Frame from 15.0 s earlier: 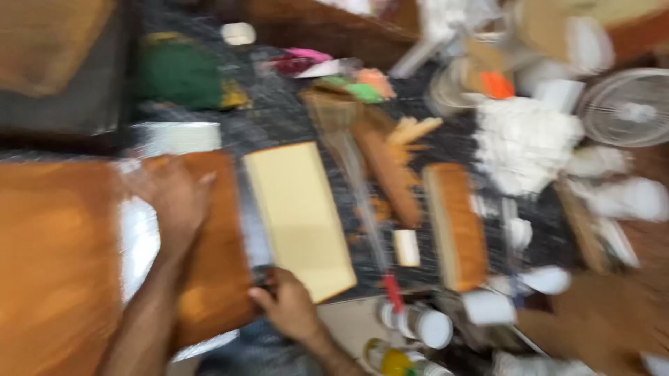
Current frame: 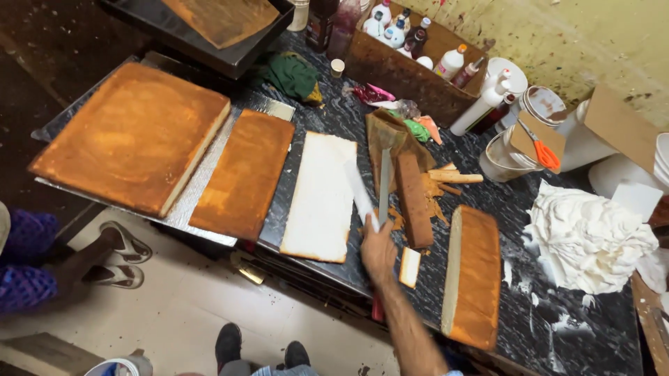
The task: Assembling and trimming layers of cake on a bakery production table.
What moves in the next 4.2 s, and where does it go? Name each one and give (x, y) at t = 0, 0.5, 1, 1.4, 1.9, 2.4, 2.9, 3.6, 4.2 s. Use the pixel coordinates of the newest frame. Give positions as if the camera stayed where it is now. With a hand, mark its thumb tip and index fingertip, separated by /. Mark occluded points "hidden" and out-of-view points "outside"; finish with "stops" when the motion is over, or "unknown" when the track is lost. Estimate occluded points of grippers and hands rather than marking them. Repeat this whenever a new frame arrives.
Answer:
blue-handled palette knife: (364, 204) (344, 252) (482, 284) (549, 319) (515, 293) (471, 259) stops
right hand: (366, 230)/(369, 213) (361, 287)/(357, 269) (461, 321)/(476, 302) (538, 329)/(547, 331) (469, 286)/(474, 271) (279, 178)/(285, 167) (284, 166)/(279, 165) (336, 210)/(336, 201) (232, 224)/(251, 196)

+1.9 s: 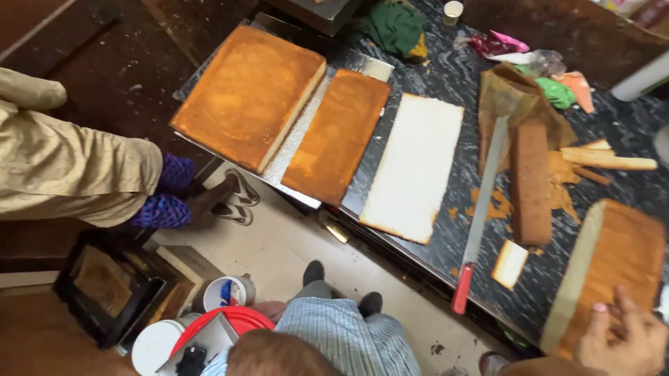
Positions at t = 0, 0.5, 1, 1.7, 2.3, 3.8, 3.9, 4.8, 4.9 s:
blue-handled palette knife: outside (623, 288) stops
rectangular golden-topped cake layer: (337, 136) (337, 136) (337, 136) (337, 136) (344, 131) (431, 172) (431, 172) (420, 161) (420, 158)
left hand: outside/(647, 343) (307, 106)/(297, 68) (341, 149)/(338, 117) (346, 152)/(346, 121) (371, 73)/(365, 47) (452, 100)/(449, 88) (452, 98)/(450, 86) (386, 111)/(380, 100) (377, 130)/(376, 118)
right hand: (605, 315)/(621, 301) (389, 143)/(397, 130) (395, 126)/(389, 124) (447, 188)/(449, 178) (335, 181)/(356, 156) (435, 207)/(454, 196) (433, 208)/(453, 198) (402, 126)/(417, 107) (405, 116)/(419, 98)

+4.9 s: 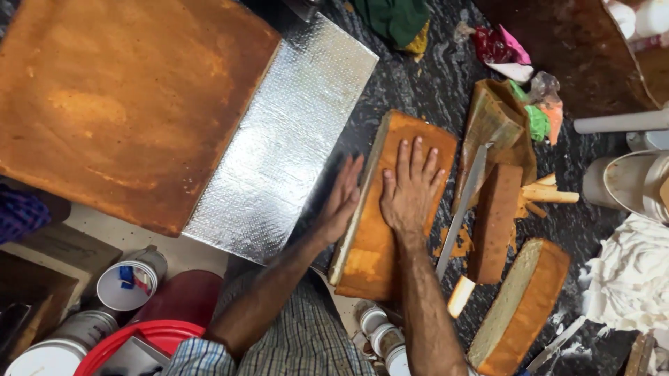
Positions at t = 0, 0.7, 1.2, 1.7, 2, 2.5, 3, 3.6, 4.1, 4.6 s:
rectangular golden-topped cake layer: (391, 207) (401, 203) (400, 207) (394, 209) (399, 220) (392, 217) (395, 207) (405, 192) (387, 197) (390, 201)
left hand: (356, 191)/(349, 156) (342, 262)/(338, 210) (342, 272)/(337, 217) (344, 258)/(333, 210) (368, 231)/(355, 182) (378, 174)/(364, 140) (408, 248)/(402, 194) (409, 240)/(407, 185) (417, 195)/(412, 141) (387, 247)/(378, 199)
right hand: (387, 168)/(406, 141) (350, 299)/(371, 253) (348, 290)/(372, 249) (373, 231)/(400, 200) (378, 211)/(413, 186) (381, 176)/(414, 151) (449, 250)/(443, 221) (407, 242)/(428, 217) (435, 160)/(450, 143) (390, 249)/(409, 230)

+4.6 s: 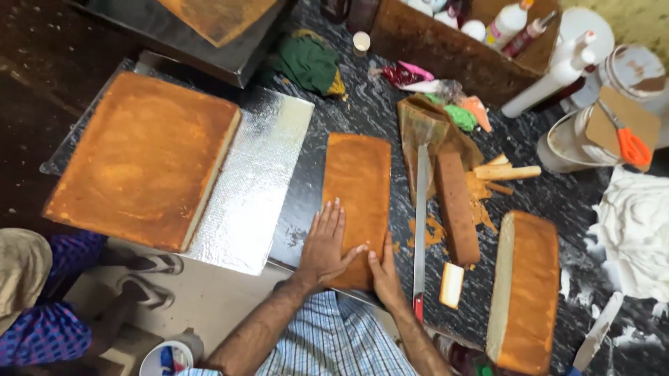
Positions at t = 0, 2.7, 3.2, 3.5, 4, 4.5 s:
blue-handled palette knife: (593, 339) outside outside (530, 344) (281, 255) (211, 190)
rectangular golden-topped cake layer: (355, 209) (391, 216) stops
right hand: (372, 252)/(390, 232) outside outside (538, 375)/(526, 375) (287, 272)/(285, 253) (209, 215)/(216, 196)

